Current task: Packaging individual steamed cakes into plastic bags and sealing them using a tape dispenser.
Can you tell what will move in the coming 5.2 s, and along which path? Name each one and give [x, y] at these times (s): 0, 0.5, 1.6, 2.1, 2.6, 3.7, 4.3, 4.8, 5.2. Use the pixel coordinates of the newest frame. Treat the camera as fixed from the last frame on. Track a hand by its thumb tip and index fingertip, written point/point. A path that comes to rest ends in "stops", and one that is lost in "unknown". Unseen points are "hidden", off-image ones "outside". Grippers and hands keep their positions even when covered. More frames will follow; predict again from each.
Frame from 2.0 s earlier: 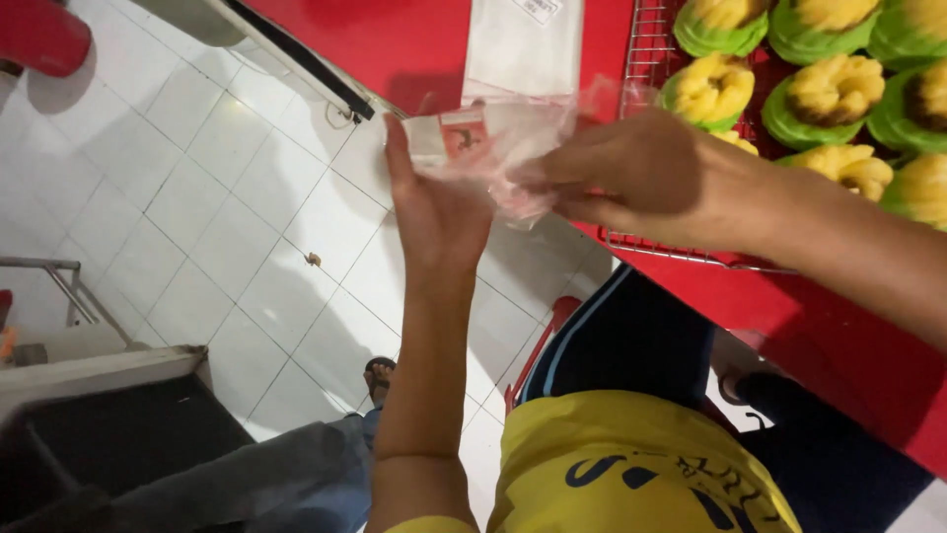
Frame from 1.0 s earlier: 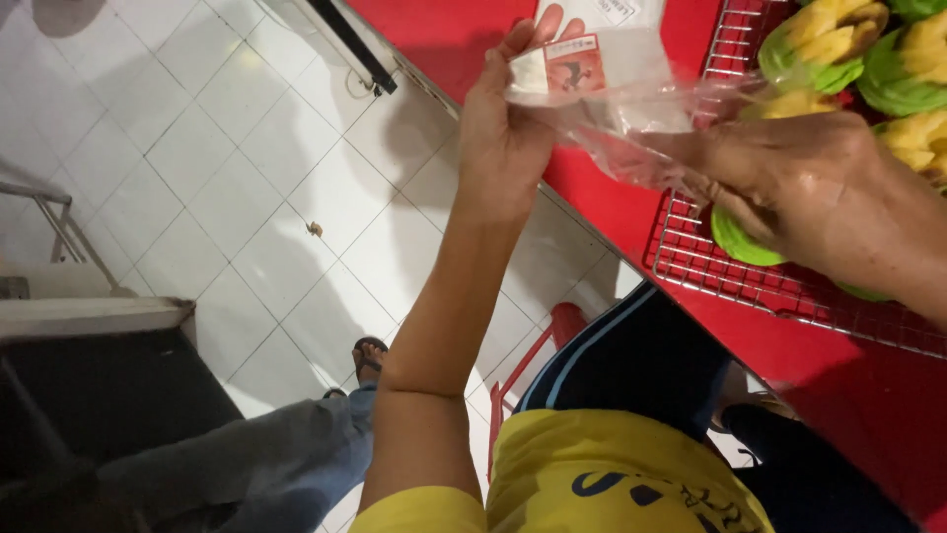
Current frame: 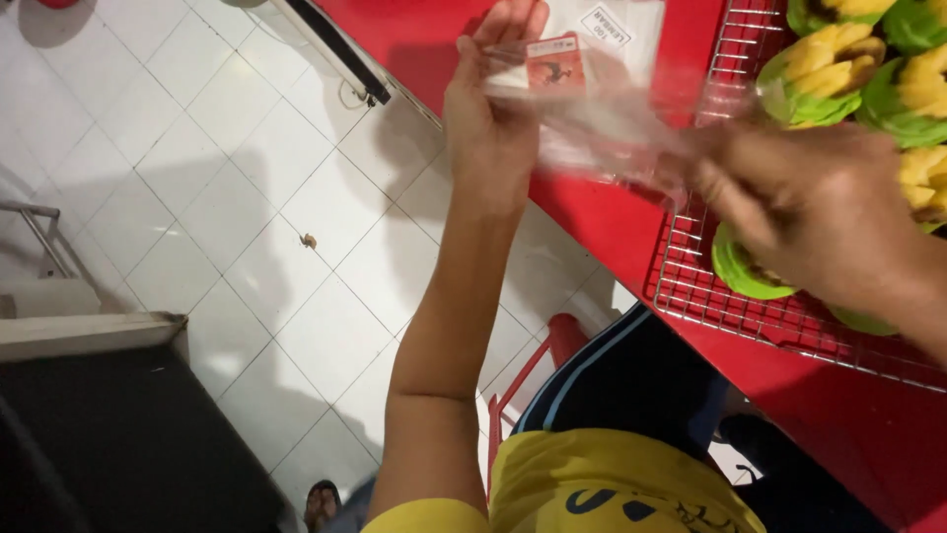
clear plastic wrapper with red label: [592, 111] [520, 61] [513, 72] [513, 72] [513, 72] [550, 156] [541, 136] [545, 124] [570, 90]
single clear plastic bag: hidden hidden hidden [628, 206] [815, 195] [713, 415] [620, 318] [600, 268] [617, 255]
left hand: [460, 37]/[503, 8] [431, 20]/outside [548, 148]/[523, 110] [540, 161]/[579, 134] [633, 193]/[626, 144] [584, 67]/[534, 35] [561, 66]/[504, 21] [512, 67]/[504, 78] [526, 46]/[512, 65]
right hand: [693, 167]/[675, 161] [801, 107]/[762, 43] [639, 152]/[644, 151] [705, 232]/[692, 211] [881, 204]/[900, 162] [652, 367]/[709, 373] [610, 205]/[598, 151] [583, 170]/[607, 93] [563, 146]/[618, 84]

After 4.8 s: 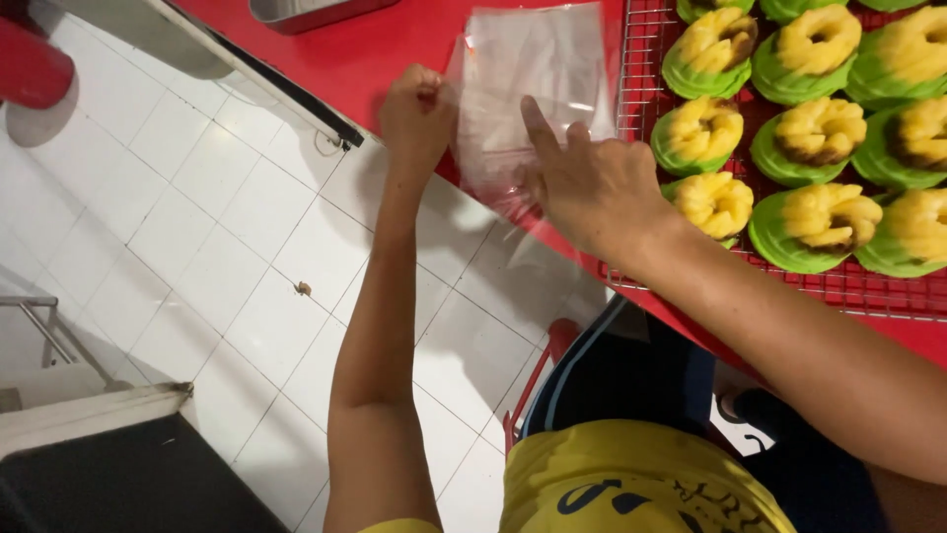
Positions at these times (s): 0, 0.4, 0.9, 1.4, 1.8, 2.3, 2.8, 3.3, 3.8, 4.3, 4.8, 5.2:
clear plastic wrapper with red label: [485, 133] [487, 95] [431, 69] [503, 56] [512, 78] [580, 99] [538, 134] [466, 179] [450, 183] stops
stack of clear plastic bags: [536, 89] [536, 89] [536, 89] [536, 89] [536, 89] [536, 89] [536, 89] [541, 98] [532, 92] [524, 94] [527, 99] [522, 103]
single clear plastic bag: [550, 252] [564, 238] [582, 233] [592, 236] [636, 334] [817, 442] [821, 449] [686, 393] [660, 358] [666, 364] [662, 362] [649, 347]
left hand: [447, 88]/[442, 98] [442, 64]/[434, 83] [372, 58]/[376, 42] [569, 111]/[564, 85] [574, 142]/[572, 118] [698, 319]/[704, 234] [678, 225]/[665, 177] [559, 148]/[536, 131] [579, 158]/[574, 124] [559, 152]/[565, 101] [573, 154]/[579, 104] [580, 157]/[591, 112]
right hand: [516, 164]/[527, 95] [492, 146]/[537, 86] [530, 126]/[561, 120] [541, 157]/[583, 133] [600, 321]/[619, 283] [823, 361]/[810, 346] [826, 372]/[809, 348] [674, 303]/[648, 260] [668, 278]/[644, 299] [653, 269]/[649, 309] [653, 266]/[645, 301] [661, 269]/[634, 297]

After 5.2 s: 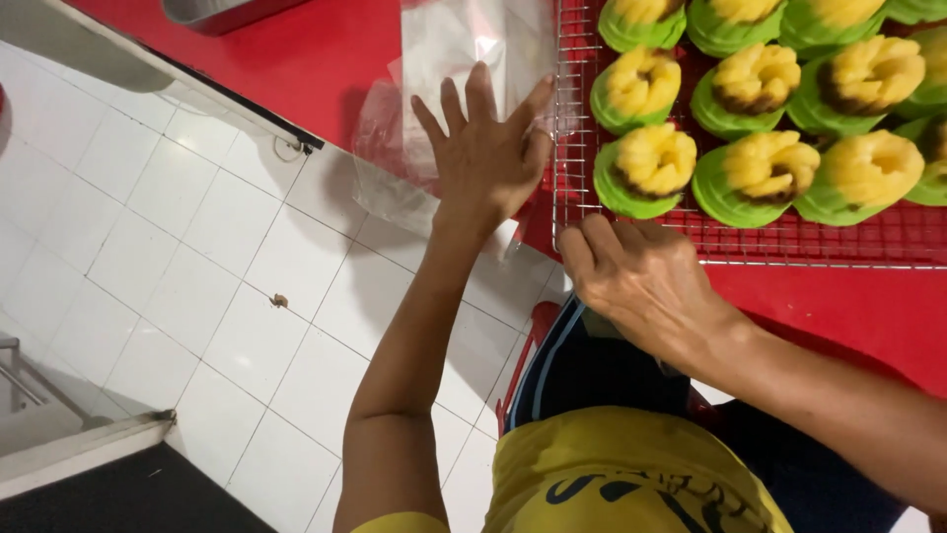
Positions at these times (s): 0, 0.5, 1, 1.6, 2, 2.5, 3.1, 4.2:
clear plastic wrapper with red label: [402, 166] [402, 166] [367, 143] [341, 107] [297, 96] outside outside outside
single clear plastic bag: [614, 318] [620, 315] [704, 378] [723, 391] [722, 381] [712, 365] [829, 344] outside
left hand: [534, 127]/[542, 79] [524, 123]/[515, 81] [470, 108]/[450, 80] [406, 70]/[419, 61] [324, 37]/[326, 52] outside outside outside
right hand: [622, 237]/[596, 268] [618, 248]/[607, 266] [673, 340]/[700, 340] [733, 357]/[738, 350] [731, 355]/[735, 347] [737, 342]/[737, 330] [886, 269]/[874, 285] outside

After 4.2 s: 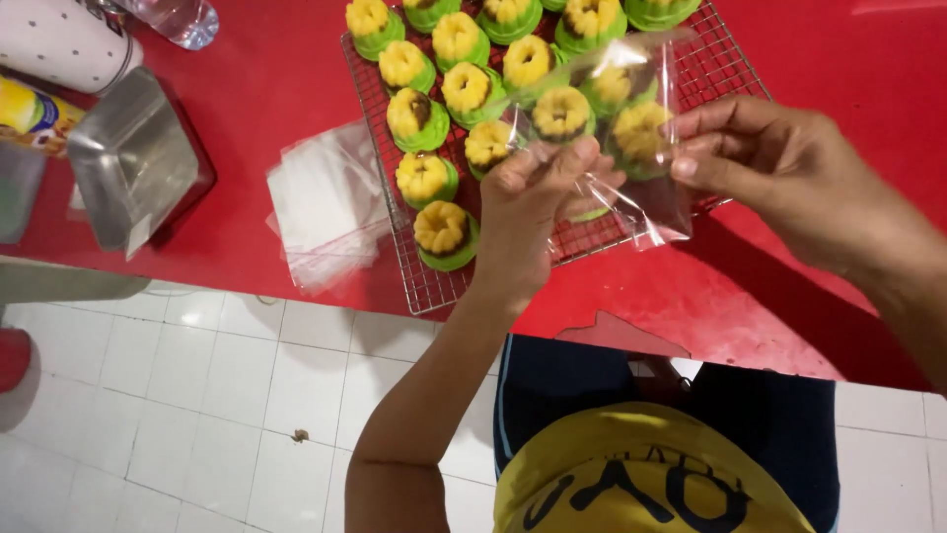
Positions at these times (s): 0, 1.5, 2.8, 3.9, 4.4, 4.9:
single clear plastic bag: [607, 141] [693, 233] [687, 203] [591, 169] [588, 178] [593, 193]
left hand: [587, 153]/[596, 153] [682, 232]/[634, 239] [574, 225]/[600, 162] [463, 197]/[459, 132] [456, 159]/[467, 126] [494, 160]/[500, 160]
right hand: [690, 169]/[671, 137] [752, 214]/[730, 201] [747, 240]/[650, 197] [586, 278]/[493, 182] [558, 264]/[488, 186] [584, 290]/[511, 193]

